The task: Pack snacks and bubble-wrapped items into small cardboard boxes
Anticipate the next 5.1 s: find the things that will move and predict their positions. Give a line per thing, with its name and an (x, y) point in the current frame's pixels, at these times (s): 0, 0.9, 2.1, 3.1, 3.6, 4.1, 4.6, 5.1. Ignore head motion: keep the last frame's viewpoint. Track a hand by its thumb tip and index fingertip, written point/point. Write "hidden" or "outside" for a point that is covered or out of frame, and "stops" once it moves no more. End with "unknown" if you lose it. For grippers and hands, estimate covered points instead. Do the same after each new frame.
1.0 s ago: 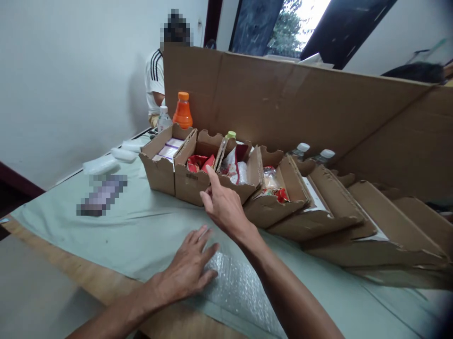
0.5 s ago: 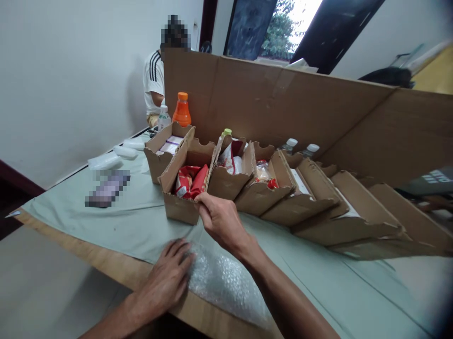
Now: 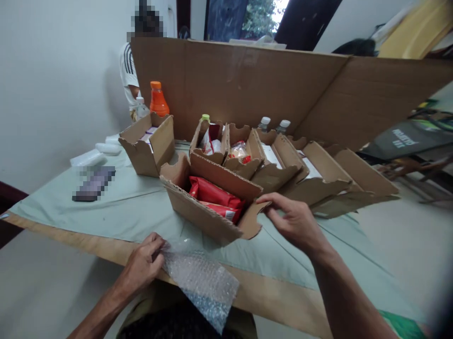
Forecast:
cardboard box of red snack packets: (211, 202) (239, 191) stops
bubble wrap sheet: (203, 281) (227, 261) (228, 290) (226, 267) (223, 264) (225, 260) (226, 281) (246, 262)
left hand: (158, 254)/(168, 252) (195, 218)/(198, 219) (210, 242)/(220, 229) (207, 279)/(214, 260) (206, 285)/(215, 281) (207, 273)/(210, 258) (221, 287)/(224, 280) (235, 257)/(242, 254)
right hand: (266, 207)/(255, 205) (270, 218)/(272, 209) (238, 295)/(245, 264) (241, 285)/(243, 268) (237, 285)/(230, 276) (234, 274)/(224, 267) (239, 286)/(237, 261) (254, 269)/(249, 272)

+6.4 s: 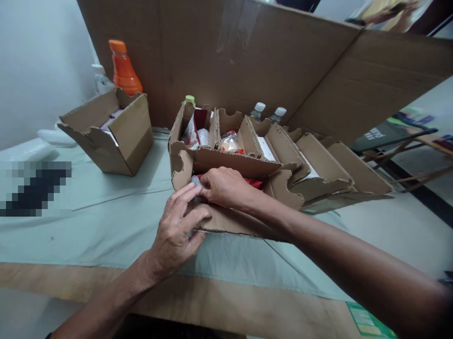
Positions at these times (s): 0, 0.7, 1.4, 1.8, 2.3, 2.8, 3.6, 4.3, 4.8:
cardboard box of red snack packets: (230, 196) (228, 194) (232, 214) (139, 210) (118, 193) (128, 181) (110, 178) (141, 149) (149, 137)
bubble wrap sheet: (196, 184) (198, 188) (185, 223) (91, 245) (87, 219) (114, 204) (102, 201) hidden hidden
left hand: (198, 220)/(210, 217) (198, 210)/(186, 184) (184, 257)/(175, 228) (114, 281)/(93, 253) (125, 268)/(83, 249) (144, 250)/(110, 225) (143, 253)/(118, 230) (145, 200)/(141, 175) (116, 164)/(100, 135)
right hand: (202, 189)/(205, 192) (277, 224)/(278, 209) (256, 254)/(254, 235) (170, 223)/(177, 195) (146, 177)/(163, 153) (161, 186)/(161, 173) (134, 210)/(138, 185) (194, 146)/(191, 127) (203, 160)/(202, 150)

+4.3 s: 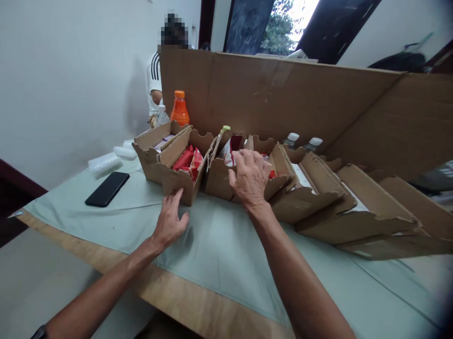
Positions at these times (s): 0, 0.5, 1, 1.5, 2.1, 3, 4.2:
cardboard box of red snack packets: (187, 168) (194, 160) stops
cardboard box of white and purple packs: (156, 151) (156, 151) (160, 174) (181, 251) (270, 222) (269, 213) (251, 211)
long bubble wrap strip: hidden hidden hidden (152, 172) (152, 172) (155, 166) (238, 289)
left hand: (184, 211)/(184, 188) (169, 178)/(164, 156) (146, 181)/(152, 185) (129, 244)/(102, 218) (218, 228)/(211, 202) (144, 160)/(140, 161) (178, 261)/(181, 251)
right hand: (232, 169)/(231, 153) (242, 182)/(241, 173) (268, 254)/(264, 246) (238, 284)/(241, 258) (270, 254)/(274, 245) (274, 246)/(277, 230) (285, 299)/(279, 288)

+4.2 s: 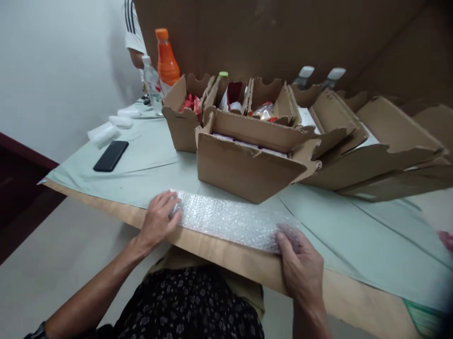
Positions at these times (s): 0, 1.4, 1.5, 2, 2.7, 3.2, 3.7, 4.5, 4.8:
long bubble wrap strip: (230, 221) (242, 224) (234, 223) (227, 221) (193, 223) (186, 198) (180, 195) (179, 207) (180, 202)
left hand: (180, 208)/(183, 201) (208, 199)/(209, 180) (213, 218)/(220, 209) (183, 209)/(179, 201) (174, 183)/(181, 167) (177, 221)/(178, 208) (177, 224)/(173, 204) (172, 228)/(175, 219) (172, 216)/(172, 206)
right hand: (277, 231)/(274, 226) (286, 210)/(285, 195) (258, 225)/(253, 210) (293, 230)/(292, 220) (213, 261)/(216, 228) (215, 237)/(218, 213) (203, 224)/(191, 220) (191, 226)/(184, 218) (191, 223)/(185, 215)

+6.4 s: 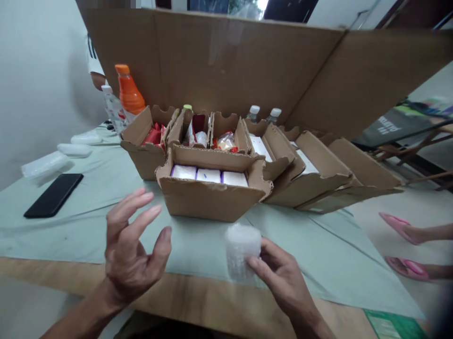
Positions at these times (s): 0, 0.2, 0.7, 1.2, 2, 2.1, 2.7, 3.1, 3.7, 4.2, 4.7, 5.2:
long bubble wrap strip: (243, 251) (224, 241) (195, 269) outside (301, 289) (298, 303) (227, 280) (201, 275) (198, 266) (201, 282) (235, 157) (212, 176)
left hand: (171, 225)/(173, 206) (190, 273)/(183, 235) (178, 272)/(177, 232) (204, 290)/(211, 254) outside (181, 338)/(181, 338) (191, 270)/(193, 256) (183, 259)/(185, 237) (174, 255)/(181, 249) (174, 258)/(171, 256) (165, 160)/(167, 156) (182, 170)/(182, 166)
right hand: (244, 257)/(237, 250) (226, 256)/(224, 241) (204, 256)/(206, 232) (233, 251)/(229, 254) (400, 250)/(387, 237) (397, 257)/(390, 252) (281, 274)/(281, 256) (222, 273)/(214, 259) (220, 272)/(215, 262) (233, 274)/(236, 279) (283, 174)/(286, 171) (243, 183)/(243, 183)

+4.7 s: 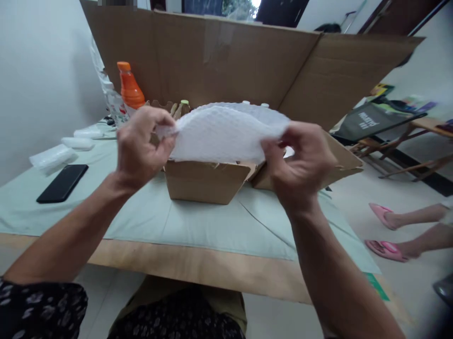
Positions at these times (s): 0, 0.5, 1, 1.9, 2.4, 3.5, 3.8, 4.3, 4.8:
cardboard box of white and purple packs: (209, 172) (209, 172) (209, 172) (208, 169) (194, 207) (222, 213) (217, 198) (115, 205) (95, 151)
long bubble wrap strip: (226, 134) (209, 161) (213, 157) (208, 158) (195, 207) (222, 205) (212, 191) (112, 189) (86, 131)
left hand: (172, 139)/(174, 136) (183, 156)/(183, 153) unknown
right hand: (262, 147)/(264, 143) (236, 166)/(236, 165) (231, 153)/(235, 162) (232, 171)/(238, 154) (234, 224)/(249, 190) (261, 234)/(271, 206) (244, 222)/(246, 209) (161, 194)/(163, 179) (160, 203)/(156, 193)

